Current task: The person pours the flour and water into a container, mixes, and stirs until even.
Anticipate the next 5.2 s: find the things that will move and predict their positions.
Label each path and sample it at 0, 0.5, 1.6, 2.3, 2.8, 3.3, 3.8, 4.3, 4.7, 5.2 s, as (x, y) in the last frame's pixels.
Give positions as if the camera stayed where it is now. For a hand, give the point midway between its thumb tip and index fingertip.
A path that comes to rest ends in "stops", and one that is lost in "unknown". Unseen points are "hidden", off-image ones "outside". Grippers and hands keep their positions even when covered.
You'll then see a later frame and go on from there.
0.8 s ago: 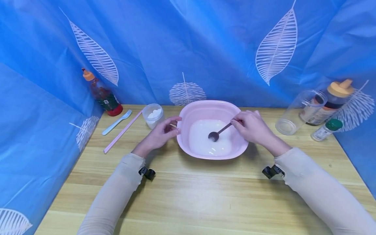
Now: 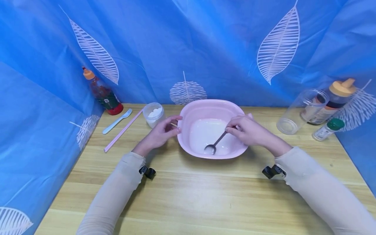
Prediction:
dark brown spoon: (217, 142) (204, 132) (206, 126) (226, 127) (216, 134) (203, 127) (211, 119) (205, 124) (211, 132) (223, 122)
right hand: (228, 132) (216, 128) (217, 125) (238, 123) (230, 129) (215, 125) (222, 119) (216, 124) (224, 130) (233, 121)

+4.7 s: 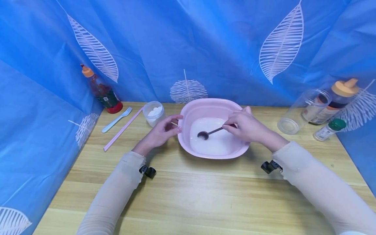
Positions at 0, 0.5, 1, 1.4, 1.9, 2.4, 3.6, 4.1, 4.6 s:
dark brown spoon: (211, 132) (224, 121) (203, 129) (214, 144) (230, 132) (229, 140) (234, 130) (224, 133) (227, 117)
right hand: (225, 129) (234, 120) (215, 131) (228, 140) (245, 130) (243, 135) (247, 127) (239, 129) (240, 118)

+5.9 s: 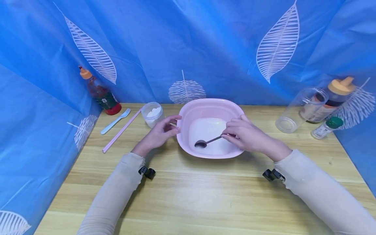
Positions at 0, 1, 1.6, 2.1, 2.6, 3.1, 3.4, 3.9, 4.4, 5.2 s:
dark brown spoon: (209, 141) (226, 132) (204, 133) (228, 125) (217, 140) (222, 127) (213, 133) (227, 128) (214, 135) (215, 137)
right hand: (224, 138) (240, 132) (217, 133) (240, 125) (233, 136) (235, 127) (229, 132) (242, 127) (230, 133) (231, 133)

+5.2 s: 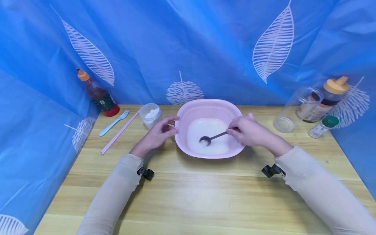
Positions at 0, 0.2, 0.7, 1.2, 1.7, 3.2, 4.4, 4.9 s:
dark brown spoon: (213, 137) (209, 132) (221, 132) (216, 125) (211, 133) (219, 126) (216, 129) (232, 130)
right hand: (229, 133) (224, 129) (235, 129) (230, 125) (227, 130) (234, 124) (232, 125) (248, 125)

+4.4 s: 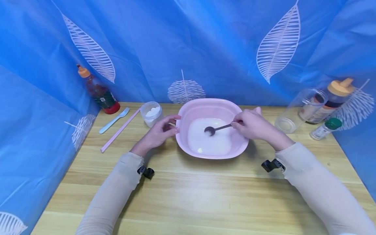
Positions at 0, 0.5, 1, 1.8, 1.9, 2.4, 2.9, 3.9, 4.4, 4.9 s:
dark brown spoon: (218, 129) (234, 130) (221, 133) (233, 135) (228, 138) (217, 127) (234, 129) (230, 128) (206, 134) (228, 128)
right hand: (234, 125) (250, 126) (237, 127) (247, 130) (243, 132) (231, 123) (244, 127) (242, 127) (220, 130) (239, 126)

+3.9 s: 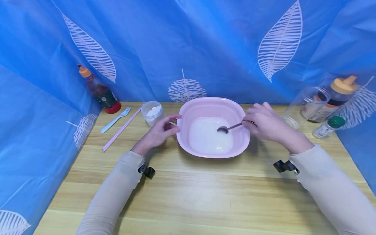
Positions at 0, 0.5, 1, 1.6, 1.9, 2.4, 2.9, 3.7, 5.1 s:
dark brown spoon: (231, 127) (207, 133) (229, 127) (208, 125) (226, 121) (214, 139) (215, 121) (209, 125) (213, 132)
right hand: (243, 126) (221, 129) (240, 125) (223, 121) (236, 116) (225, 130) (225, 119) (222, 121) (226, 125)

